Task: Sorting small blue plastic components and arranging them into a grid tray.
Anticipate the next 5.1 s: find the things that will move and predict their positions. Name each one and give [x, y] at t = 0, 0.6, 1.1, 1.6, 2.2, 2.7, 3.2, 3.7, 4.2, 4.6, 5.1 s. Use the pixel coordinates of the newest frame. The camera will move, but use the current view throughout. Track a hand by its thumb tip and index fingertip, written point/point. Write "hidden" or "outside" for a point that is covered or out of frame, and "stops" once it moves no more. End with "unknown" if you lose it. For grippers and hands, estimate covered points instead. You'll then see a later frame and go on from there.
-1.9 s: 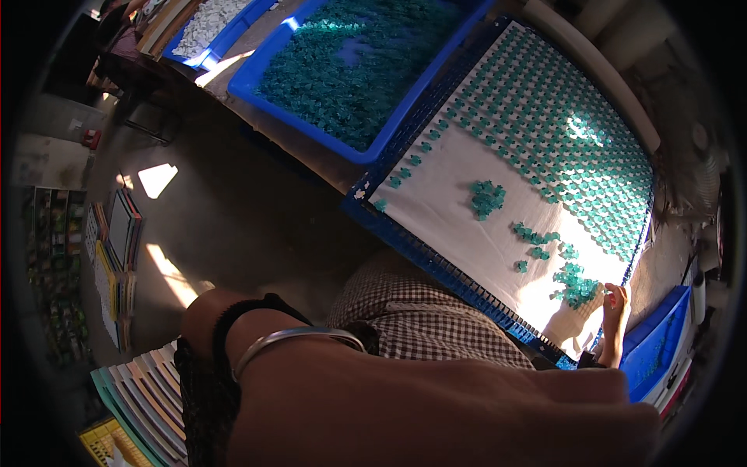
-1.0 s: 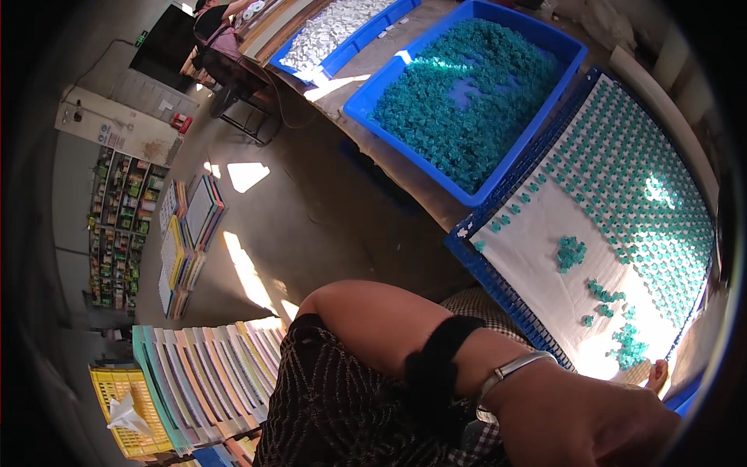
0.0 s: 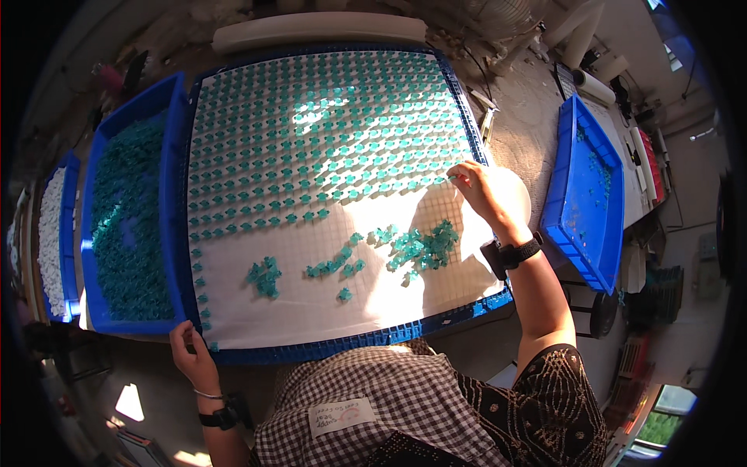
small teal plastic piece: hidden [446, 220] [470, 186] [467, 173] hidden hidden hidden hidden hidden hidden hidden
small teal plastic piece: hidden hidden [470, 208] [470, 208] [462, 205] [456, 203] [464, 208] [473, 174] hidden hidden hidden
small teal plastic piece: hidden hidden hidden hidden hidden hidden hidden hidden [378, 225] [360, 215] [366, 208]
right hand: [456, 180]/[454, 176] [445, 219]/[447, 212] [472, 191]/[468, 184] [469, 176]/[470, 171] [467, 200]/[470, 191] [465, 208]/[461, 200] [465, 210]/[463, 201] [476, 177]/[474, 170] [386, 228]/[383, 215] [364, 217]/[366, 208] [371, 211]/[368, 204]

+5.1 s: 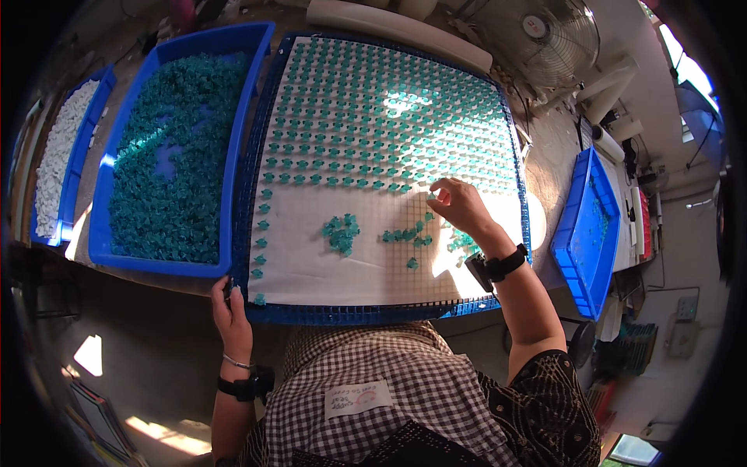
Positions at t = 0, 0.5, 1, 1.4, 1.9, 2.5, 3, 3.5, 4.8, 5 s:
small teal plastic piece: [432, 195] [419, 187] stops
small teal plastic piece: [428, 216] [428, 216] [426, 215] [440, 198] [432, 187] stops
right hand: [434, 199]/[431, 193] [419, 191]/[417, 188] [424, 216]/[428, 213] [439, 198]/[435, 192] [434, 194]/[431, 186] [446, 202]/[450, 195] [450, 201]/[447, 195] [446, 202]/[445, 195] [458, 206]/[457, 199] [453, 197]/[453, 191]

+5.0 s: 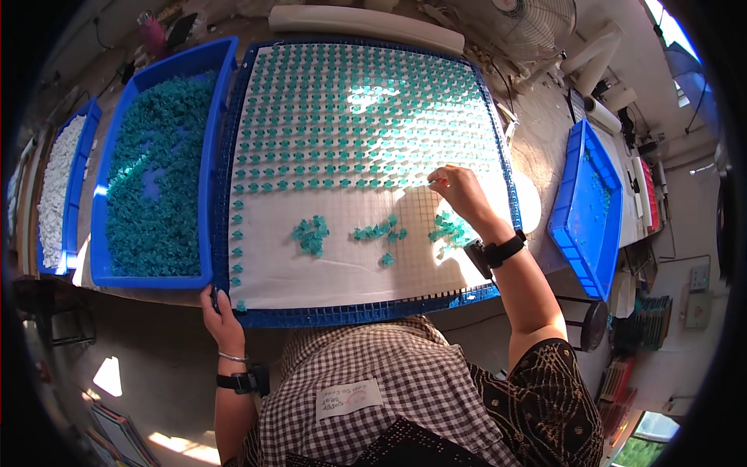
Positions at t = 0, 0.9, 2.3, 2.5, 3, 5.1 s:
small teal plastic piece: hidden hidden [434, 220] [434, 220] [432, 218] [483, 198]
right hand: [432, 186]/[431, 180] [450, 191]/[450, 183] [455, 186]/[454, 179] [453, 187]/[452, 180] [431, 223]/[432, 213] [483, 202]/[490, 195]

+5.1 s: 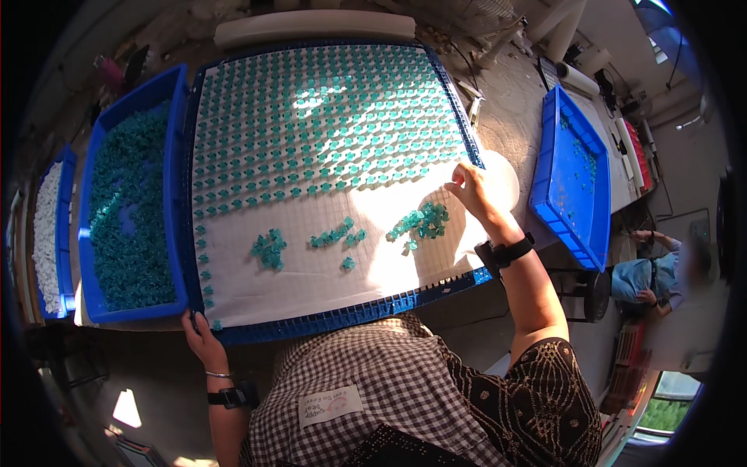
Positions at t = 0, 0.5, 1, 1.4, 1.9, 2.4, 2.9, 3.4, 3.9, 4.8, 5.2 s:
small teal plastic piece: [452, 183] [446, 165] [433, 170] hidden hidden hidden hidden hidden hidden hidden hidden
small teal plastic piece: hidden hidden hidden [430, 208] [459, 174] [454, 168] [446, 177] [448, 165] [446, 167] hidden hidden
small teal plastic piece: hidden hidden hidden hidden hidden hidden hidden hidden hidden [454, 219] [462, 189]
right hand: [451, 187]/[457, 179] [448, 167]/[447, 162] [436, 172]/[434, 167] [434, 214]/[430, 203] [460, 178]/[460, 170] [453, 172]/[451, 167] [446, 181]/[446, 176] [452, 170]/[452, 163] [451, 169]/[450, 162] [456, 224]/[456, 215] [463, 195]/[460, 188]

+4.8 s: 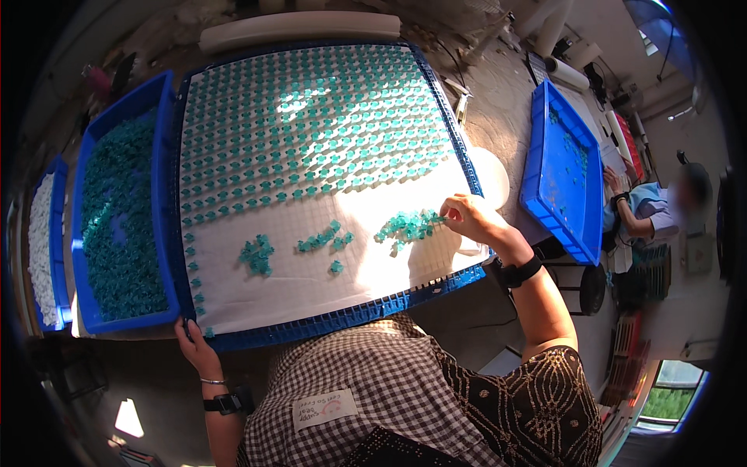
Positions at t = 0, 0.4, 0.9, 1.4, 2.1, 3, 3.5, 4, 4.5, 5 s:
small teal plastic piece: [444, 218] [450, 188] [447, 161] hidden hidden hidden hidden hidden hidden hidden
small teal plastic piece: hidden hidden hidden hidden hidden [434, 209] [451, 196] [456, 162] hidden hidden
left hand: [189, 322]/[184, 315] [188, 322]/[183, 314] [189, 323]/[183, 316] [188, 323]/[183, 317] [189, 324]/[183, 317] [188, 324]/[184, 317] [189, 324]/[182, 316] [189, 322]/[183, 315] [200, 320]/[194, 309] [222, 325]/[206, 310]
right hand: [446, 222]/[445, 213] [452, 193]/[449, 186] [452, 167]/[452, 161] [436, 166]/[437, 157] [419, 174]/[420, 163] [433, 209]/[436, 204] [454, 198]/[451, 191] [459, 165]/[460, 160] [388, 194]/[384, 176] [289, 224]/[284, 219]

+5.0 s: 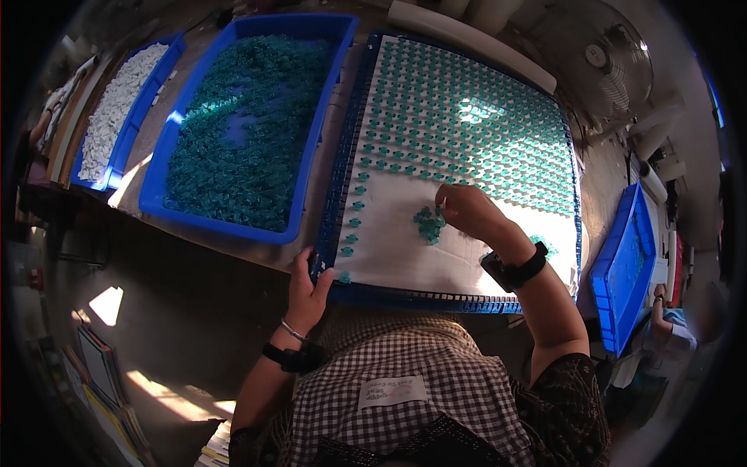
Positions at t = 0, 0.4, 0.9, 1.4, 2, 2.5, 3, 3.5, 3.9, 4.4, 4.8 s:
small teal plastic piece: [439, 210] [442, 207] [449, 201] [383, 175] stops
small teal plastic piece: hidden hidden hidden hidden hidden [426, 193] [405, 184] [400, 180] stops
small teal plastic piece: hidden hidden hidden hidden hidden [421, 221] [421, 221] [421, 221] [417, 221] [430, 193] [414, 182]
right hand: [445, 209]/[440, 202] [452, 212]/[443, 204] [450, 204]/[451, 199] [388, 180]/[386, 172] [418, 203]/[421, 190] [426, 199]/[424, 192] [408, 186]/[406, 180] [402, 184]/[401, 175] [415, 223]/[422, 212] [432, 198]/[430, 189] [417, 184]/[415, 176]

